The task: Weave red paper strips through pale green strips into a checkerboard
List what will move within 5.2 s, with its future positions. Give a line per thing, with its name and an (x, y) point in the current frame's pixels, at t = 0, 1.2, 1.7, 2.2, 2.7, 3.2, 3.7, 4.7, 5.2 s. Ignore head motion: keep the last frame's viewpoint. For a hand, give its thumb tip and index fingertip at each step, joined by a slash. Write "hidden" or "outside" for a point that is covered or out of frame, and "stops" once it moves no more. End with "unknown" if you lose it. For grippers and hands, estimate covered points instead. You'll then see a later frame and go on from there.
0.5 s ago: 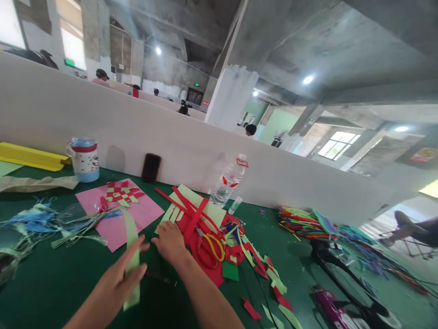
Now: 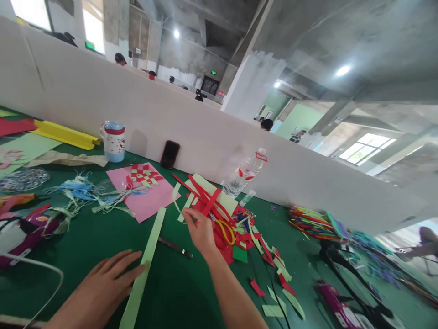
red paper strip: (209, 204) (209, 204) (209, 204) (209, 204) (209, 204) (211, 193) (195, 216) (183, 214) (192, 222)
pale green paper strip: (145, 265) (143, 250) (139, 272) (149, 271) (151, 238) (158, 213) stops
pale green paper strip: hidden (152, 250) (146, 249) (141, 242) (148, 240) (158, 215) stops
narrow pale green paper strip: (177, 197) (188, 204) (188, 204) (190, 213) (191, 208) stops
left hand: (124, 285)/(146, 269) (159, 280)/(170, 260) (134, 288)/(156, 269) (147, 271)/(160, 255) (160, 240)/(165, 240) (170, 216)/(175, 211) (176, 213)/(178, 212) (176, 220)/(178, 222) (189, 239)/(186, 255)
right hand: (184, 215)/(178, 213) (192, 228)/(196, 219) (171, 227)/(173, 216) (179, 243)/(181, 230) (200, 215)/(195, 211) (209, 189)/(210, 185) (186, 226)/(172, 240) (170, 242)/(174, 247) (182, 230)/(182, 237)

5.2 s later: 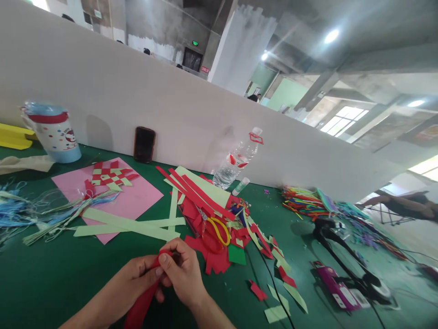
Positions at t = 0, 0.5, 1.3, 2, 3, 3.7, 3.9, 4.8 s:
red paper strip: (146, 292) (146, 292) (146, 294) (169, 258) (175, 256) (155, 272) (156, 273) (177, 245)
left hand: (170, 264)/(169, 282) (168, 264)/(167, 281) (169, 265)/(168, 280) (170, 274)/(169, 267) (168, 271)/(171, 276) (163, 256)/(160, 285) (164, 258)/(161, 287) (162, 254)/(163, 267)
right hand: (160, 252)/(162, 257) (160, 252)/(163, 258) (159, 254)/(162, 257) (188, 231)/(186, 237) (188, 229)/(187, 236) (168, 248)/(169, 248) (171, 243)/(171, 255) (194, 226)/(195, 238)

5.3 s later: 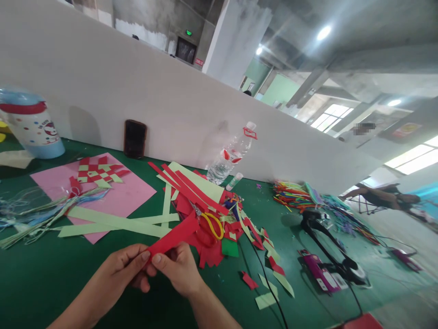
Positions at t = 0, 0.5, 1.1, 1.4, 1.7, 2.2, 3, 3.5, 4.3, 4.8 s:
red paper strip: (172, 238) (167, 242) (164, 242) (161, 284) (163, 285) (158, 288) stops
pale green paper strip: (120, 223) (120, 223) (120, 223) (121, 223) (122, 223) (118, 227) (153, 247) (175, 223) (166, 243) (166, 238)
pale green paper strip: (119, 225) (119, 225) (119, 225) (119, 225) (119, 225) (119, 228) (130, 257) (140, 293) stops
left hand: (155, 248)/(154, 266) (153, 249)/(150, 268) (144, 244)/(142, 250) (128, 230)/(136, 220) (130, 227)/(140, 219) (133, 222)/(136, 221) (157, 253)/(149, 266) (157, 249)/(153, 264) (160, 253)/(162, 230) (157, 248)/(167, 251)
right hand: (158, 251)/(155, 255) (187, 223)/(187, 232) (185, 223)/(189, 235) (174, 247)/(175, 250) (176, 235)/(176, 232) (171, 235)/(171, 234) (181, 228)/(176, 235) (209, 213)/(207, 212) (182, 231)/(172, 222) (184, 232)/(173, 222)

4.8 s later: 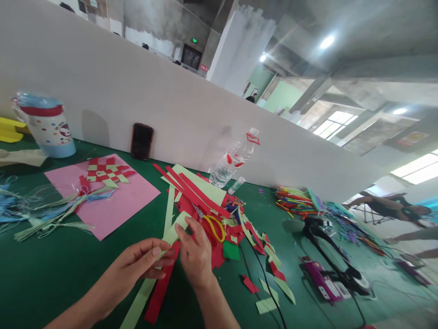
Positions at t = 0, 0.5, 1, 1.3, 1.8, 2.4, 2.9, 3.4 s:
pale green paper strip: (172, 237) (173, 235) (177, 243) (175, 243) (173, 241) (157, 264) stops
left hand: (162, 246)/(170, 250) (158, 256)/(165, 260) (163, 255)/(165, 236) (162, 252)/(169, 246) (163, 250)/(166, 250) (168, 257)/(172, 256) (166, 253)/(162, 276) (166, 256)/(162, 274)
right hand: (188, 233)/(177, 222) (201, 226)/(182, 218) (200, 222)/(200, 218) (203, 220)/(201, 224) (202, 222)/(200, 226) (179, 234)/(180, 239) (180, 232)/(179, 240) (181, 231)/(179, 239)

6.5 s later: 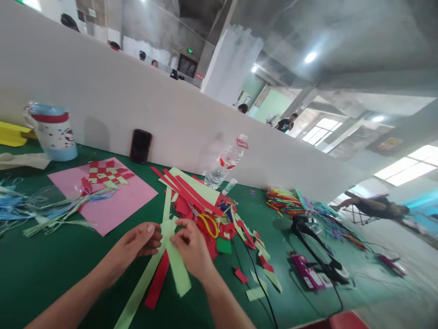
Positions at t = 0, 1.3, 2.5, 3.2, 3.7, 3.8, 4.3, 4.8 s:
pale green paper strip: (177, 260) (119, 272) (124, 247) stops
pale green paper strip: (142, 286) (142, 286) (146, 261) (157, 263) (147, 261) (149, 261) (159, 254) (161, 250)
left hand: (155, 223)/(161, 230) (133, 233)/(128, 236) (165, 247)/(164, 247) (160, 232)/(172, 248) (163, 240)/(159, 232) (162, 241)/(160, 233) (167, 247)/(168, 254) (167, 247)/(168, 258)
right hand: (171, 236)/(175, 224) (173, 274)/(166, 273) (180, 215)/(182, 206) (173, 226)/(161, 225) (178, 223)/(172, 212) (176, 220)/(169, 214) (169, 224)/(173, 229) (175, 221)/(176, 223)

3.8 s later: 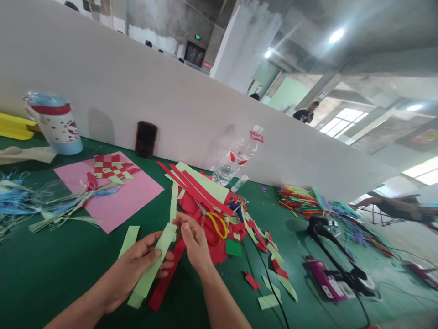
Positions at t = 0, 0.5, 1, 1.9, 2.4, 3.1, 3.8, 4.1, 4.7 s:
pale green paper strip: (153, 265) (164, 258) (166, 254) (166, 253) (155, 255) (163, 252) (174, 243) (170, 235) (172, 244)
left hand: (167, 245)/(165, 233) (173, 252)/(174, 257) (172, 254)/(174, 263) (169, 275)/(176, 257) (164, 245)/(164, 255) (171, 250)/(164, 273) (173, 253)/(165, 275) (168, 246)/(165, 260) (171, 255)/(167, 267)
right hand: (182, 222)/(175, 214) (175, 226)/(179, 230) (181, 223)/(182, 224) (179, 224)/(183, 231) (178, 228)/(176, 221) (174, 229)/(169, 231) (188, 217)/(187, 223) (171, 236)/(169, 230) (189, 218)/(186, 227)

